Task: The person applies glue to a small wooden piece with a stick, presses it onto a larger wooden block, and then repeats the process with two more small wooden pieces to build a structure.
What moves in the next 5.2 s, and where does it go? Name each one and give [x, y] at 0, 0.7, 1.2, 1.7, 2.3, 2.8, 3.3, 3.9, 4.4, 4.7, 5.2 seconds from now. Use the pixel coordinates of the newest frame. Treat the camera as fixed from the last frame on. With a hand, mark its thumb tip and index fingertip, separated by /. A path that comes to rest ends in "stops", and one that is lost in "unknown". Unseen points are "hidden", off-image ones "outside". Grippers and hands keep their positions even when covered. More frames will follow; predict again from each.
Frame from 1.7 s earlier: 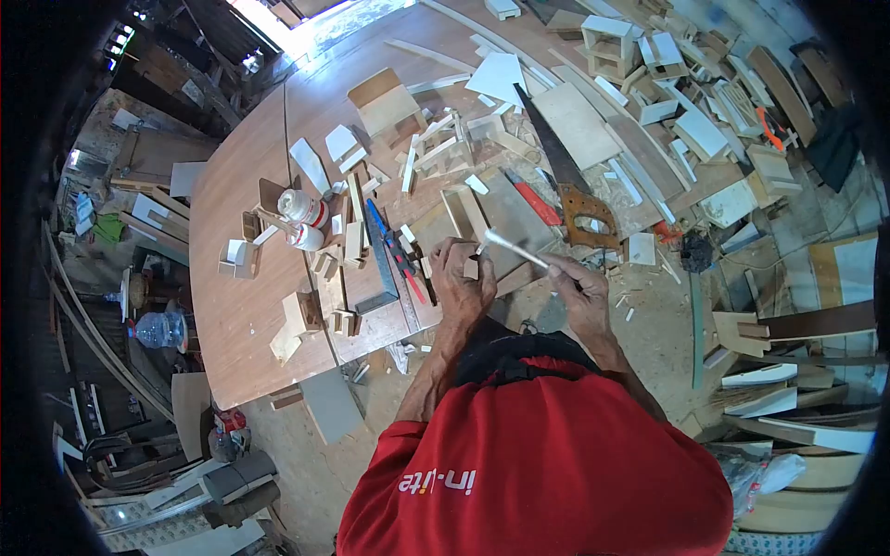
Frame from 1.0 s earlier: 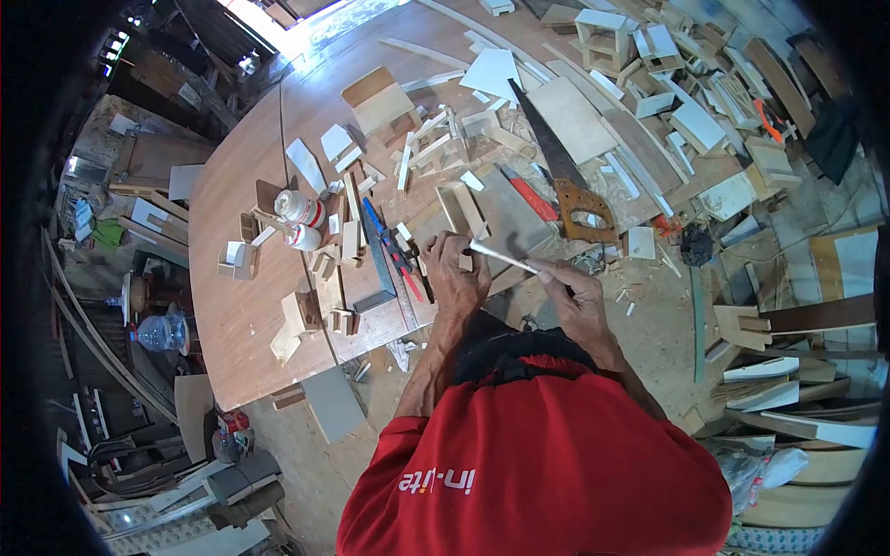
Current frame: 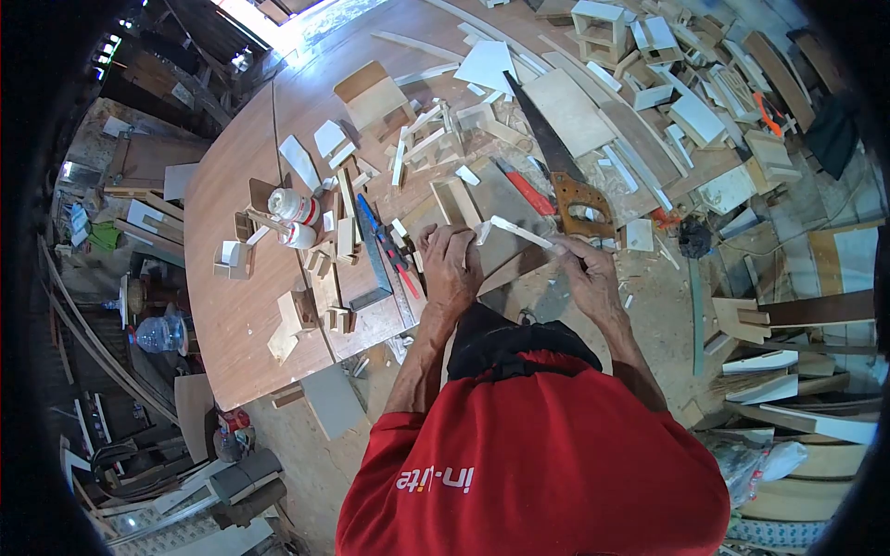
thin wooden glue stick: [523, 234] [521, 234] [515, 236] [524, 230] [509, 235] [525, 235] [544, 233] [529, 252] [526, 257] [529, 258] [523, 245]
small wooden end panel: [481, 234] [470, 236] [477, 235] [480, 232] [476, 236] [483, 235] [485, 259] [489, 284] [490, 280] [486, 273] [438, 262]
left hand: [470, 242]/[472, 235] [469, 243]/[462, 243] [478, 240]/[471, 240] [477, 240]/[472, 240] [472, 243]/[468, 242] [481, 242]/[478, 240] [464, 268]/[472, 253] [465, 294]/[478, 277] [466, 288]/[479, 275] [466, 286]/[479, 269] [426, 275]/[426, 261]
right hand: [559, 250]/[550, 238] [549, 251]/[543, 237] [546, 263]/[539, 245] [557, 253]/[552, 233] [551, 259]/[540, 243] [562, 256]/[556, 240] [577, 251]/[571, 241] [567, 250]/[557, 242] [562, 257]/[552, 250] [572, 253]/[561, 247] [549, 255]/[541, 250]

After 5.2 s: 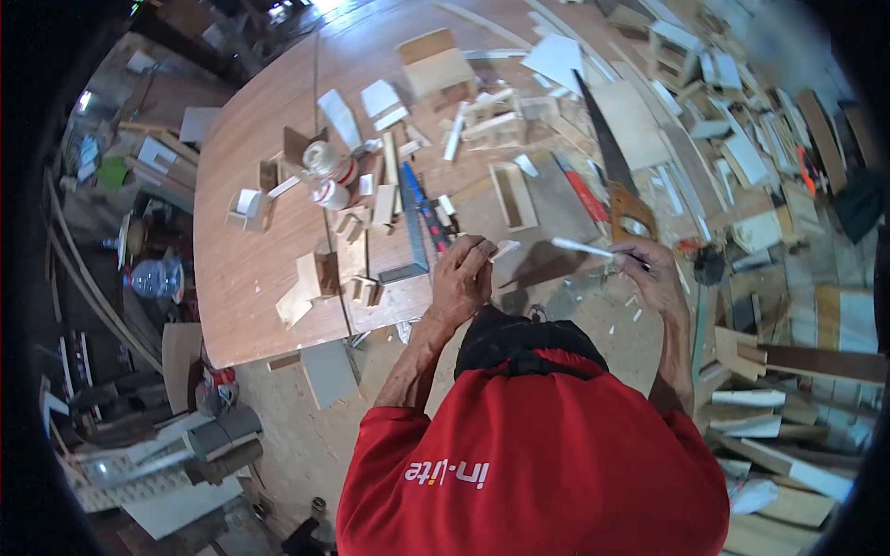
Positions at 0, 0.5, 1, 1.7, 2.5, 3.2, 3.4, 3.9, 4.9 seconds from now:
thin wooden glue stick: [584, 249] [367, 173] [306, 156] [302, 142] [310, 152] stops
small wooden end panel: [503, 250] [399, 276] [369, 288] [364, 299] [433, 249] [529, 232] [526, 227] [518, 226] [519, 214]
left hand: [487, 261]/[493, 248] [391, 281]/[386, 278] [361, 294]/[357, 290] [359, 301]/[356, 303] [421, 259]/[415, 249] [516, 245]/[496, 211] [502, 246]/[493, 225] [509, 240]/[506, 228] [508, 201]/[496, 208]
right hand: [611, 264]/[604, 258] [391, 167]/[389, 160] [307, 145]/[308, 140] [297, 137]/[292, 134] [447, 155]/[440, 136] [543, 233]/[540, 227] [540, 227]/[539, 220] [529, 228]/[529, 220] [539, 208]/[541, 185]

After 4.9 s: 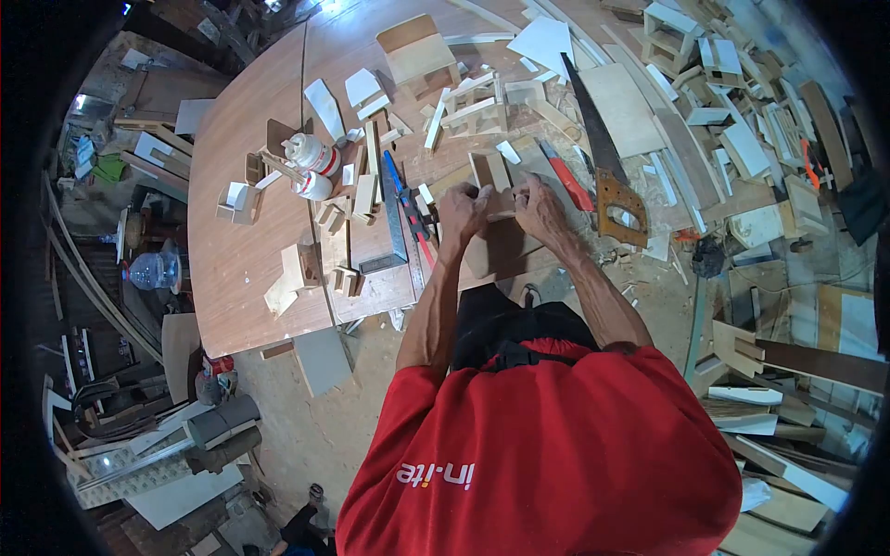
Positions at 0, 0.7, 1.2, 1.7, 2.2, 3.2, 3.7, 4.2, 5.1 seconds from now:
small wooden end panel: [501, 203] [481, 209] [466, 214] [464, 215] [464, 215] [465, 217] [474, 224] stops
open rectangular wooden box: [491, 178] [508, 205] [497, 208] [497, 205] [498, 207] [498, 206] [499, 207] [500, 206] [510, 200]
left hand: [487, 190]/[476, 197] [491, 198]/[487, 195] [460, 236]/[446, 214] [457, 210]/[456, 206] [458, 214]/[458, 204] [460, 235]/[447, 202] [478, 243]/[446, 211] [484, 243]/[447, 207] [489, 239]/[448, 201]
right hand: [521, 197]/[523, 173] [547, 215]/[550, 203] [540, 212]/[537, 191] [509, 237]/[498, 216] [532, 216]/[534, 190] [536, 214]/[540, 179] [541, 209]/[540, 177] [544, 209]/[541, 175] [545, 208]/[559, 175]

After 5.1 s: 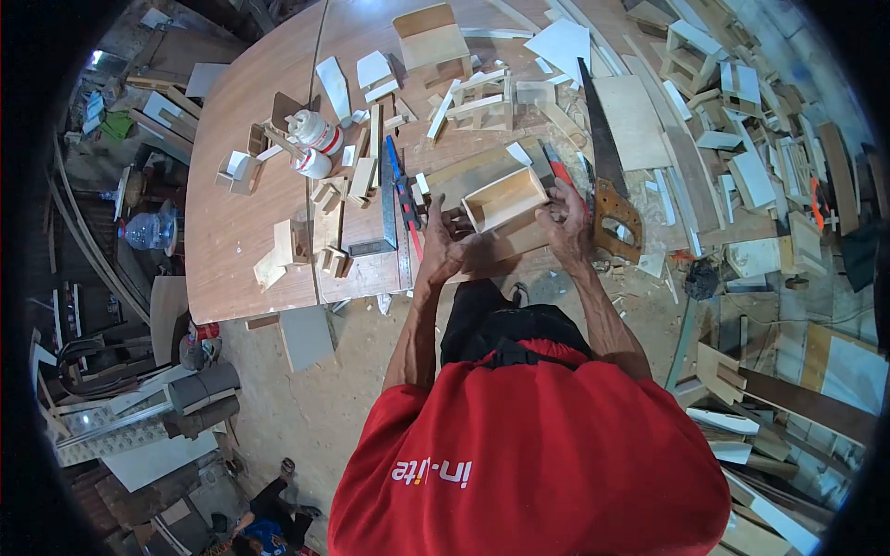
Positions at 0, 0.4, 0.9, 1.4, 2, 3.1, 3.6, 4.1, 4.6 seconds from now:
small wooden end panel: [471, 217] [475, 217] [490, 214] [512, 248] [506, 236] [511, 234] [517, 236] [523, 234] [524, 227]
open rectangular wooden box: [505, 200] [508, 196] [522, 189] [513, 205] [499, 195] [504, 194] [515, 192] stops
left hand: [480, 236]/[443, 194] [480, 236]/[479, 209] [494, 231]/[483, 197] [498, 212]/[510, 215] [484, 204]/[497, 203] [490, 201]/[504, 200] [504, 202]/[510, 214] [511, 202]/[518, 210] [506, 198]/[516, 197]
right hand: [540, 212]/[558, 180] [541, 206]/[555, 179] [536, 202]/[563, 176] [535, 204]/[548, 169] [533, 241]/[531, 230] [532, 240]/[531, 227] [517, 243]/[520, 227] [521, 240]/[526, 221] [531, 235]/[540, 212]

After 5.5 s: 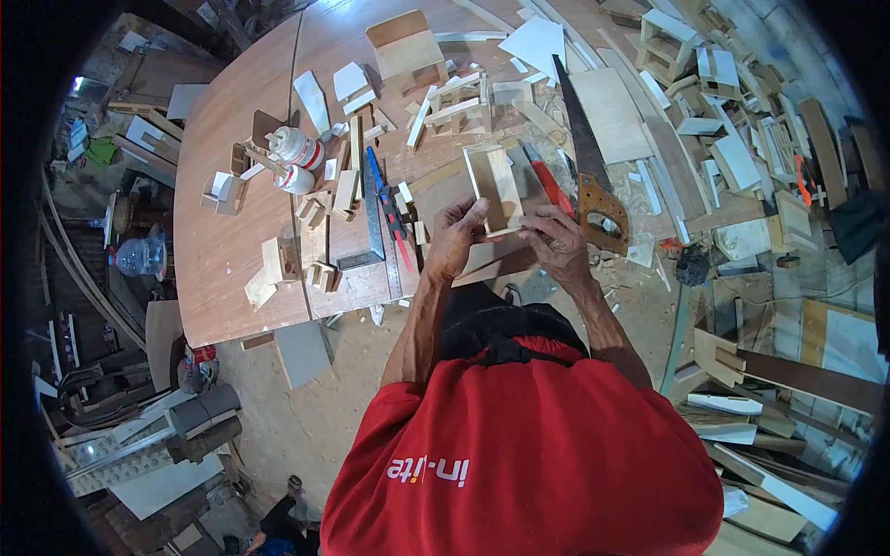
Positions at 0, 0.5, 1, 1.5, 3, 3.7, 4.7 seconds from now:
small wooden end panel: [506, 228] [515, 218] [519, 223] [518, 225] [481, 235] [469, 232] [464, 232]
open rectangular wooden box: [494, 190] [489, 178] [494, 180] [493, 182] [474, 202] [461, 196] [456, 195]
left hand: [484, 198]/[497, 203] [490, 205]/[492, 182] [494, 211]/[493, 183] [492, 213]/[492, 183] [466, 204]/[458, 207] [456, 203]/[462, 199] [441, 202]/[443, 194]
right hand: [522, 237]/[526, 218] [518, 232]/[518, 207] [524, 224]/[516, 210] [527, 220]/[517, 208] [520, 206]/[527, 216] [474, 202]/[479, 203] [476, 206]/[477, 203]

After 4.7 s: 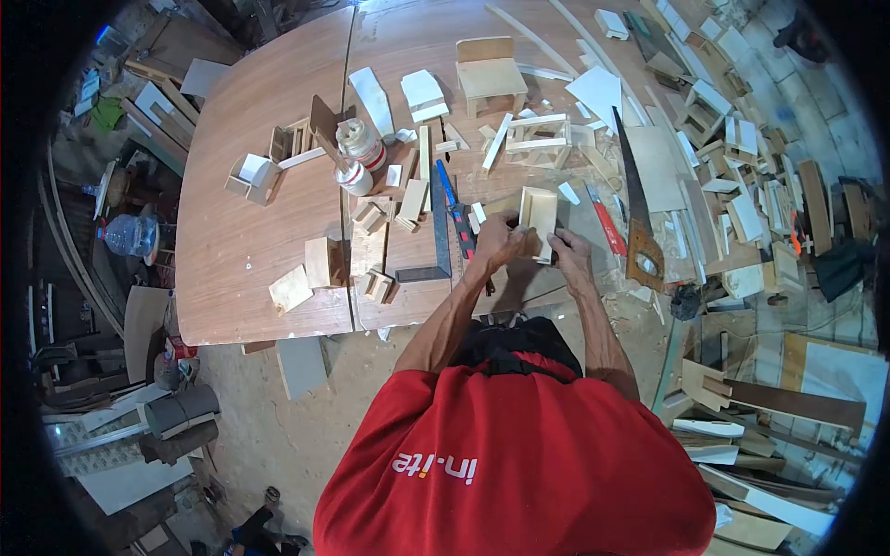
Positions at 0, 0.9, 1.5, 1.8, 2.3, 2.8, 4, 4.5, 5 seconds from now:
small wooden end panel: [534, 259] [561, 256] [563, 254] [563, 254] [563, 254] [563, 254] [563, 254] hidden hidden
small pale wooden block: [406, 222] [406, 222] [406, 222] [406, 222] [429, 236] [459, 254] [527, 251] [576, 266] [599, 288]
left hand: [526, 229]/[523, 221] [416, 254]/[412, 243] [384, 232]/[376, 217] [413, 232]/[396, 220] [419, 230]/[406, 222] [479, 270]/[454, 230] [528, 250]/[529, 243] [571, 275]/[573, 270] [603, 301]/[594, 288]
right hand: [550, 236]/[547, 233] [563, 232]/[572, 224] [584, 243]/[586, 245] [566, 265]/[565, 270] [530, 274]/[533, 279] [478, 259]/[481, 264] [546, 261]/[527, 275] [590, 273]/[589, 268] [615, 295]/[608, 279]

